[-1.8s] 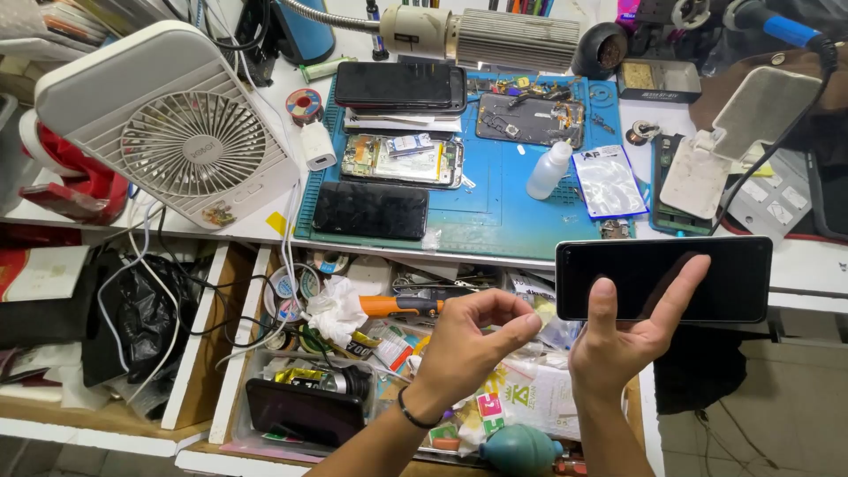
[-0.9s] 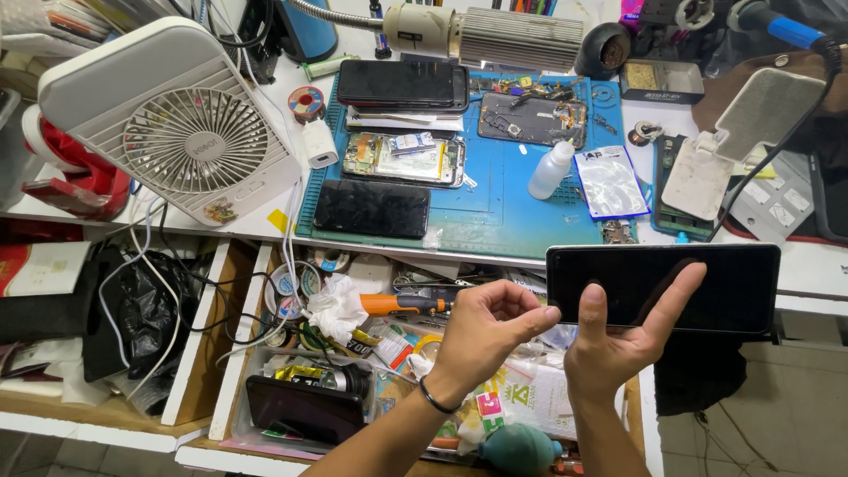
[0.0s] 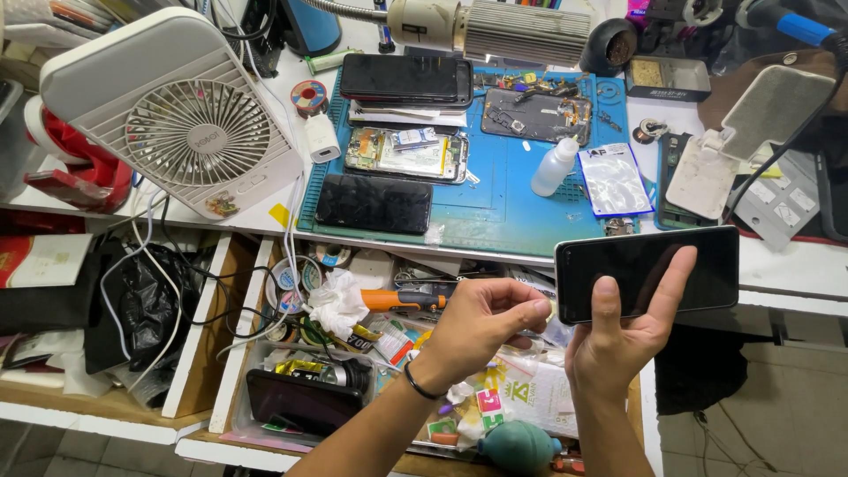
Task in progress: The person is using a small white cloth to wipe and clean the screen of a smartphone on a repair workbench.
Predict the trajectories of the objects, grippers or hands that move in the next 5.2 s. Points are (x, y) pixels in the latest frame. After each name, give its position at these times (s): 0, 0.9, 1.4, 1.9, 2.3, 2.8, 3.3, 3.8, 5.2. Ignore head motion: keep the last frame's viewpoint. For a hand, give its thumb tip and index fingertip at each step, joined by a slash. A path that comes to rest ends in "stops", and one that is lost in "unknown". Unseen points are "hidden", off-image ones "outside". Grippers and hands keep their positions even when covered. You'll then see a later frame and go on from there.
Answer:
white-backed smartphone: (647, 274) (598, 281) (568, 285) (548, 291) (605, 281) (592, 279) (575, 276) (545, 278) (460, 258)
left hand: (548, 305)/(550, 311) (540, 336)/(541, 334) (537, 346)/(520, 339) (529, 328)/(511, 337) (507, 345)/(499, 305) (516, 338)/(475, 275) (515, 341)/(453, 259) (490, 293)/(479, 243) (457, 289)/(470, 292)
right hand: (606, 277)/(690, 252) (584, 300)/(629, 250) (567, 306)/(596, 251) (545, 313)/(564, 253) (559, 303)/(625, 259) (539, 306)/(602, 260) (525, 308)/(579, 256) (503, 320)/(535, 255) (584, 336)/(602, 249)

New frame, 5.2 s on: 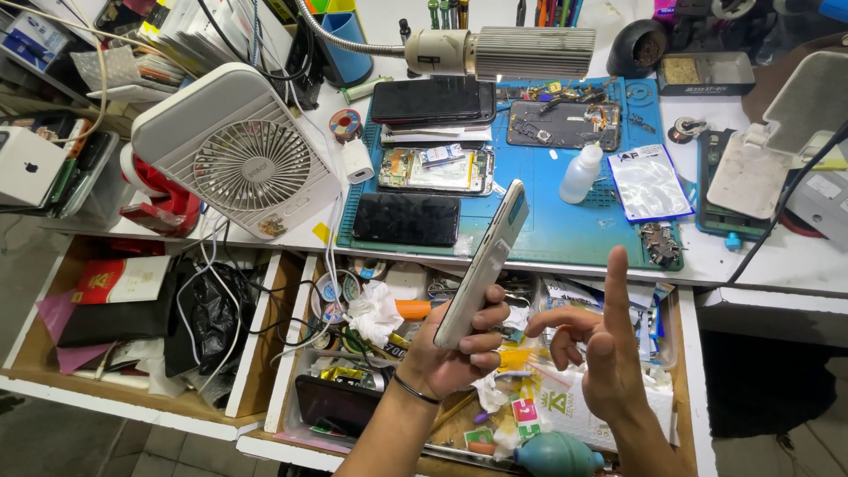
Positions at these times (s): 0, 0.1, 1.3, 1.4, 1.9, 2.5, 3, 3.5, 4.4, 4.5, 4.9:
white-backed smartphone: (482, 265) (483, 265) (428, 256) (423, 257) (418, 260) (429, 275) (429, 279) (435, 282) (480, 266) (485, 269) (505, 279)
left hand: (481, 296)/(492, 299) (482, 298)/(494, 300) (433, 281)/(448, 282) (430, 281)/(444, 281) (421, 276)/(438, 287) (437, 282)/(451, 306) (441, 287)/(451, 311) (444, 287)/(457, 312) (467, 280)/(482, 296) (467, 281)/(497, 309) (483, 287)/(506, 283)
right hand: (600, 338)/(622, 251) (597, 336)/(623, 251) (586, 331)/(618, 249) (586, 331)/(617, 250) (580, 328)/(609, 250) (579, 329)/(612, 249) (583, 327)/(612, 249) (583, 327)/(611, 248) (549, 319)/(518, 283) (546, 317)/(518, 282) (548, 309)/(522, 283)

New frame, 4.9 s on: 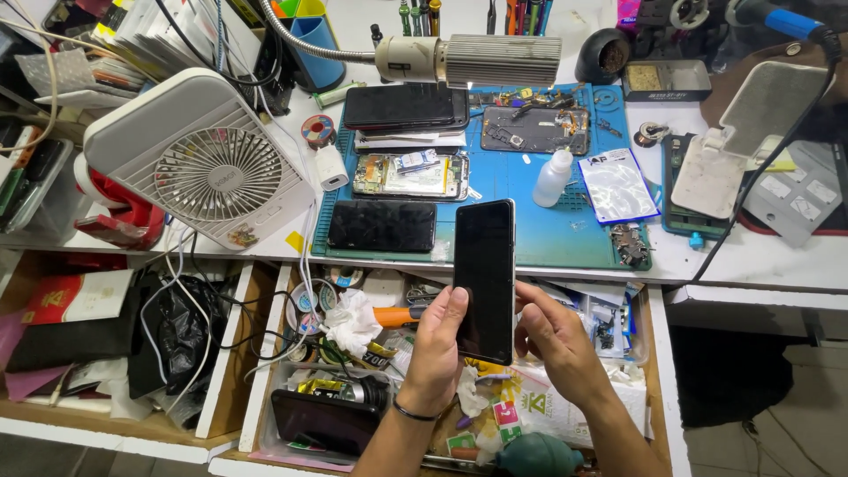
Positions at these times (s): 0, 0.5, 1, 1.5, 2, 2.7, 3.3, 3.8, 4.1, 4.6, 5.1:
white-backed smartphone: (484, 281) (508, 295) (519, 302) (544, 304) (536, 311) (514, 320) (522, 326) (517, 338) (512, 343) (489, 324) (490, 323)
crumpled white cloth: (351, 322) (351, 322) (351, 322) (351, 322) (351, 322) (365, 282) (468, 214) stops
left hand: (462, 289)/(485, 284) (481, 304)/(490, 311) (490, 312)/(492, 324) (453, 321)/(444, 270) (368, 290)/(370, 254) (359, 277)/(362, 274) (475, 198)/(464, 186) (478, 269)/(533, 278) (467, 273)/(539, 286) (431, 263)/(517, 267) (434, 264)/(521, 268)
right hand: (526, 310)/(501, 284) (527, 305)/(534, 259) (510, 326)/(558, 242) (540, 315)/(562, 240) (530, 321)/(538, 252) (507, 328)/(507, 264) (517, 334)/(504, 275) (513, 341)/(509, 273) (513, 344)/(524, 261) (513, 338)/(549, 249) (515, 338)/(552, 250)

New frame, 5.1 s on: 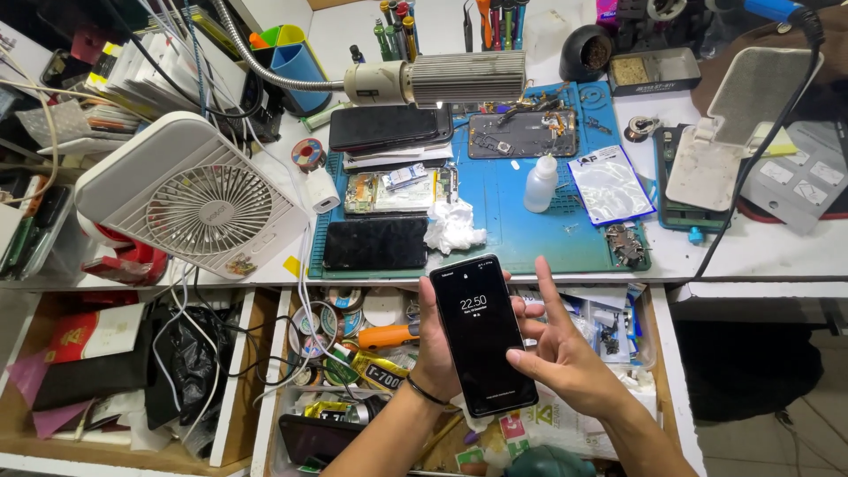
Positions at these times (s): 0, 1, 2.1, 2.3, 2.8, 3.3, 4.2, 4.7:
white-backed smartphone: (484, 337) (487, 342) (509, 344) stops
small translucent squeeze bottle: (541, 184) (541, 184) (541, 184) (541, 184) (549, 168) (386, 249) (375, 236) (366, 236)
left hand: (423, 282)/(512, 279) (429, 285)/(523, 285) (456, 269)/(486, 263) (457, 256)/(461, 232) (560, 184)/(552, 155) (410, 275)/(371, 264) (393, 268)/(348, 239) (384, 268)/(364, 226)
right hand: (509, 351)/(542, 258) (508, 365)/(523, 273) (507, 350)/(501, 283) (510, 339)/(509, 274) stops

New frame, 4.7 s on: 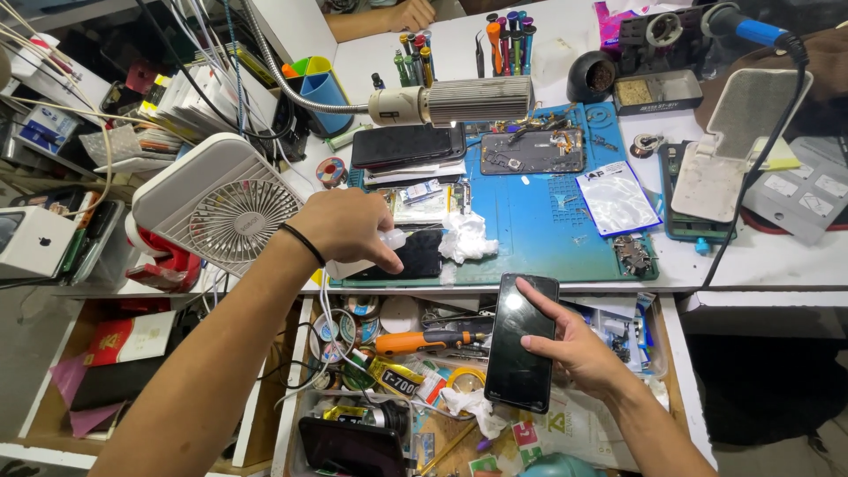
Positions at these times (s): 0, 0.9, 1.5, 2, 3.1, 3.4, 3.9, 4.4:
white-backed smartphone: (522, 343) (522, 343) (522, 340) (522, 342) (557, 317) (551, 322) (556, 322) (523, 339)
crumpled white cloth: (465, 238) (465, 238) (465, 238) (489, 220) (496, 262) (497, 272) (474, 264) (426, 297)
small translucent squeeze bottle: (384, 242) (529, 192) (545, 181) stops
left hand: (401, 271)/(382, 233) (549, 217)/(533, 193) (489, 191)/(508, 173) (500, 205)/(501, 195) (487, 240)/(484, 257) (493, 291)/(501, 250) (489, 267)/(477, 269) (437, 286)/(443, 274)
right hand: (520, 342)/(516, 281) (521, 339)/(517, 281) (519, 340)/(515, 277) (517, 340)/(516, 278) (557, 320)/(566, 254) (552, 323)/(555, 259) (556, 323)/(561, 259) (522, 340)/(517, 281)

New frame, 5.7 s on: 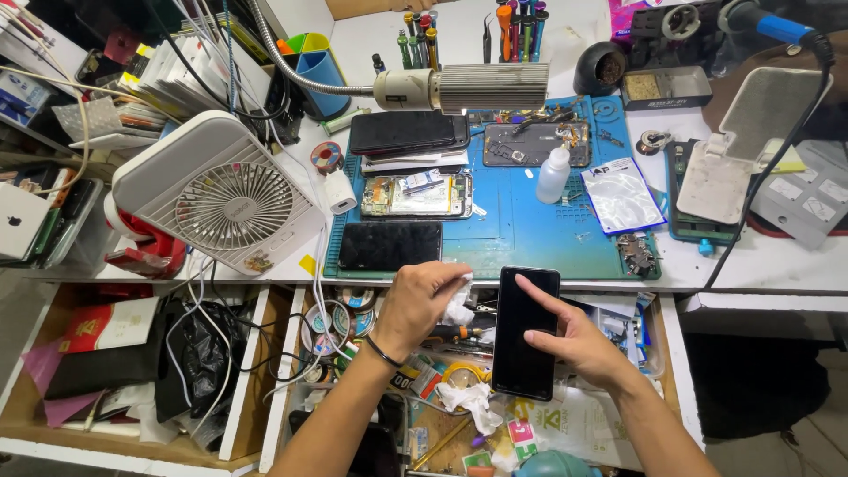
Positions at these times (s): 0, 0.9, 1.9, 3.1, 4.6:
crumpled white cloth: (458, 303) (461, 294) (458, 296) (497, 280) (512, 280)
left hand: (462, 279)/(478, 273) (462, 277)/(468, 266) (454, 280)/(470, 268) (514, 268)/(512, 263) (525, 270)/(516, 269)

